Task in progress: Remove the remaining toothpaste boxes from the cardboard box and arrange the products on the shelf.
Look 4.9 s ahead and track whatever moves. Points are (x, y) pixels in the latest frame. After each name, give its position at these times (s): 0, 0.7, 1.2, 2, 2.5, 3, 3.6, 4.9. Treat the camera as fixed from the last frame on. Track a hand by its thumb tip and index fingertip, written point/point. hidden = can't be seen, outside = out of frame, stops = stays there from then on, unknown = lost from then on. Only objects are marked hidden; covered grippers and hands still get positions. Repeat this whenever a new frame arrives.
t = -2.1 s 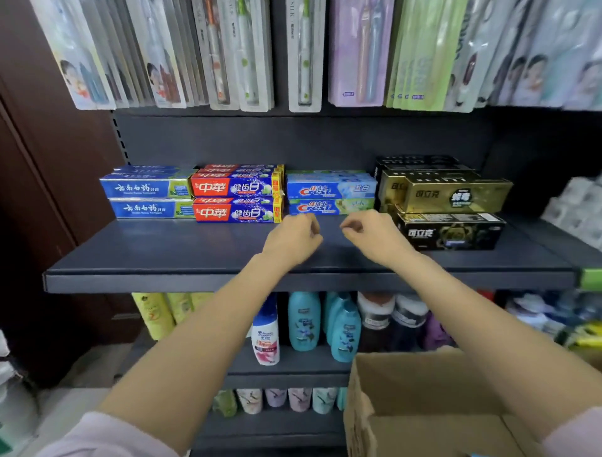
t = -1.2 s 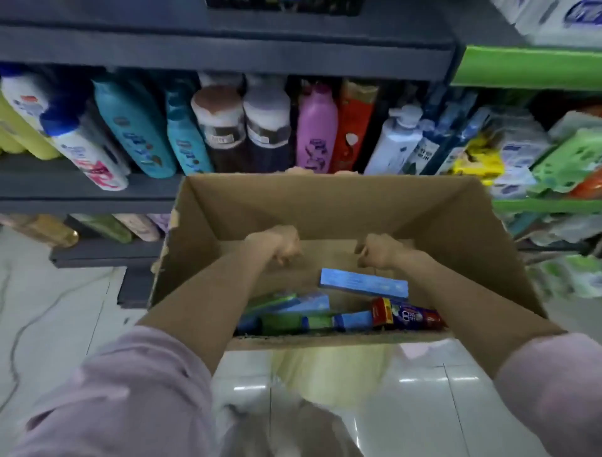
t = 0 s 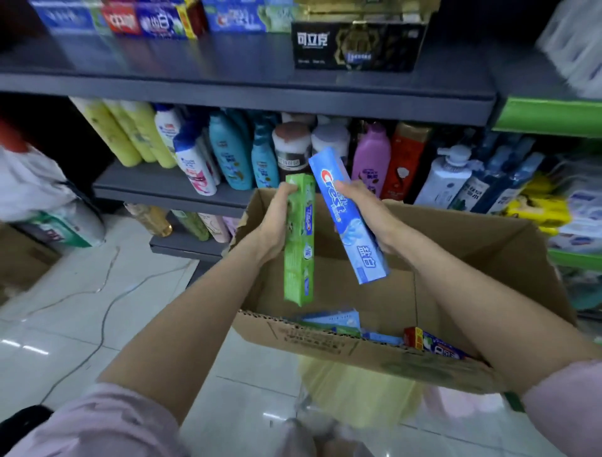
light blue Crest toothpaste box: (349, 215) (200, 17) (246, 19) (237, 23) stops
green and blue Crest toothpaste box: (299, 238) (164, 38) (164, 12) outside outside (258, 6) outside hidden
left hand: (296, 191)/(319, 210) outside outside outside outside (208, 3)/outside outside (314, 315)/(311, 306)
right hand: (331, 182)/(336, 196) outside (240, 25)/(228, 4) outside outside outside outside (345, 315)/(339, 300)

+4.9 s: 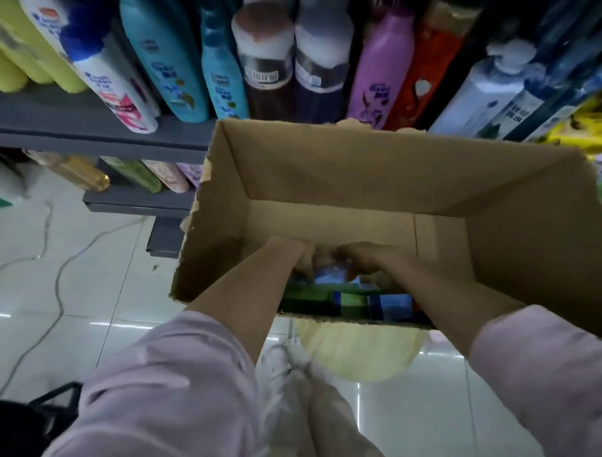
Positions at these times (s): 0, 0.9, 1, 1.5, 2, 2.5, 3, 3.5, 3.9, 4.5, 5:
light blue Crest toothpaste box: (327, 274) (301, 240) (302, 237) (291, 164) outside outside outside outside outside outside outside
green and blue Crest toothpaste box: (310, 294) (323, 297) (325, 289) (350, 185) outside outside outside outside outside outside outside
left hand: (313, 283)/(306, 271) (300, 249)/(293, 228) (298, 239)/(293, 224) (325, 177)/(311, 157) outside outside outside outside outside outside outside
right hand: (347, 278)/(337, 258) (344, 295)/(345, 278) (346, 293)/(341, 269) (354, 223)/(341, 201) (245, 10)/(262, 21) outside outside outside outside outside outside

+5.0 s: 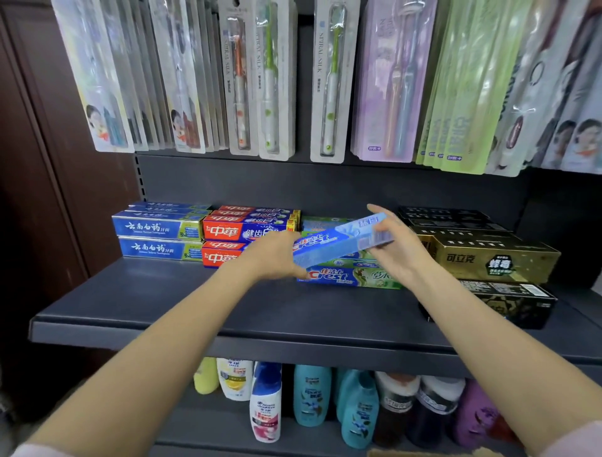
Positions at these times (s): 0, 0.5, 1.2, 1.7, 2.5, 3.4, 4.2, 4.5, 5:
light blue Crest toothpaste box: (340, 241) (345, 247) (354, 253) stops
red and blue Zhonghua toothpaste box: outside outside outside outside outside outside (507, 391) (330, 283) (245, 233)
light blue Crest toothpaste box: outside outside outside outside outside outside (428, 344) (286, 265) (198, 215)
left hand: (308, 274)/(299, 249) (312, 257)/(311, 223) (359, 269)/(361, 255) outside outside outside (439, 385)/(402, 326) (300, 282)/(283, 250) (220, 233)/(197, 211)
right hand: (370, 227)/(365, 210) (371, 248)/(371, 227) (395, 279)/(384, 267) outside outside outside (499, 354)/(513, 328) (348, 280)/(352, 252) (271, 229)/(281, 210)

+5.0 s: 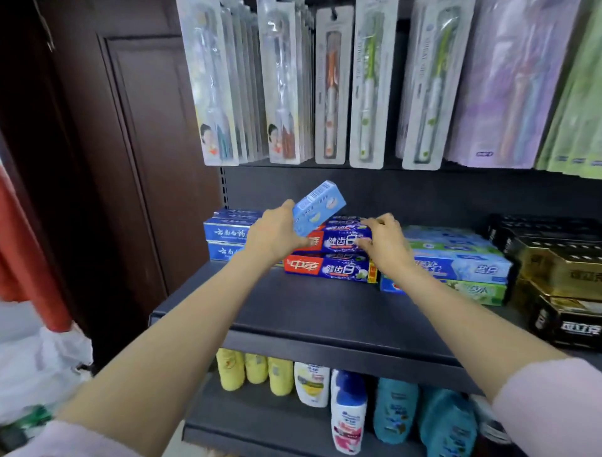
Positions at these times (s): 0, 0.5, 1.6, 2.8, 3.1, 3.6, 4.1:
light blue Crest toothpaste box: (293, 224) (292, 239) (355, 246) (441, 295) (453, 299) stops
left hand: (312, 242)/(291, 220) (309, 251)/(294, 226) (325, 268)/(322, 227) (419, 290)/(422, 275) (524, 377)/(501, 352) outside outside
right hand: (356, 237)/(364, 218) (352, 235)/(359, 216) (391, 234)/(385, 224) (488, 304)/(481, 282) (553, 379)/(540, 372) outside outside

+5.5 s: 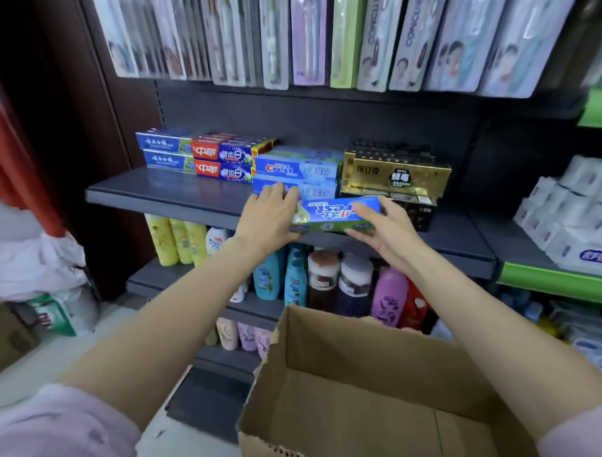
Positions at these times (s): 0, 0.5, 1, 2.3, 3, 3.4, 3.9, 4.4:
green and blue Crest toothpaste box: (336, 214) (316, 160) (294, 149) (318, 186) (318, 186) (318, 186) (318, 186) hidden
left hand: (301, 231)/(290, 197) (279, 185)/(273, 155) (248, 146)/(241, 110) (197, 143)/(203, 138) (151, 116)/(162, 129) (145, 117)/(164, 130) (147, 127)/(162, 133) (147, 137)/(159, 137)
right hand: (353, 204)/(356, 205) (296, 148)/(315, 146) (255, 135)/(250, 114) (226, 151)/(227, 133) (158, 145)/(176, 120) (170, 157)/(182, 125) (164, 157)/(183, 126) (153, 128)/(177, 125)

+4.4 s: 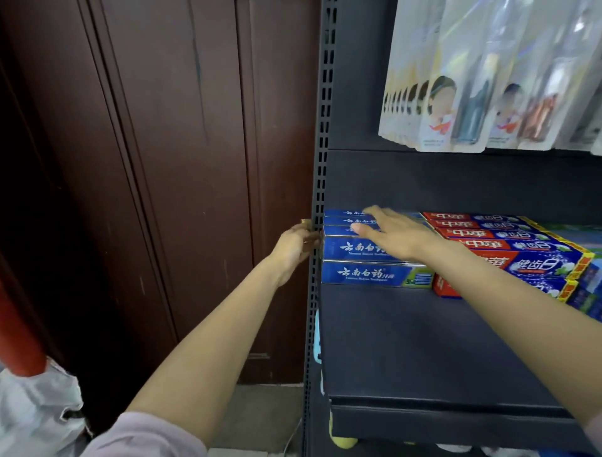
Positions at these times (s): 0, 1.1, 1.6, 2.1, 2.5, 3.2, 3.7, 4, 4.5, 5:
left hand: (306, 233)/(314, 227) (305, 246)/(314, 238) (302, 247)/(318, 238) (299, 249)/(318, 238) (311, 245)/(320, 238) (307, 245)/(316, 230) (318, 218)/(333, 230) (323, 218)/(340, 229) (323, 219)/(338, 229) (328, 219)/(334, 225)
right hand: (354, 224)/(365, 209) (354, 222)/(345, 216) (359, 221)/(361, 227) (360, 220)/(362, 224) (362, 220)/(363, 224) (361, 219)/(354, 210) (358, 215)/(353, 210) (355, 219)/(352, 205) (349, 221)/(350, 206) (356, 266)/(364, 208)

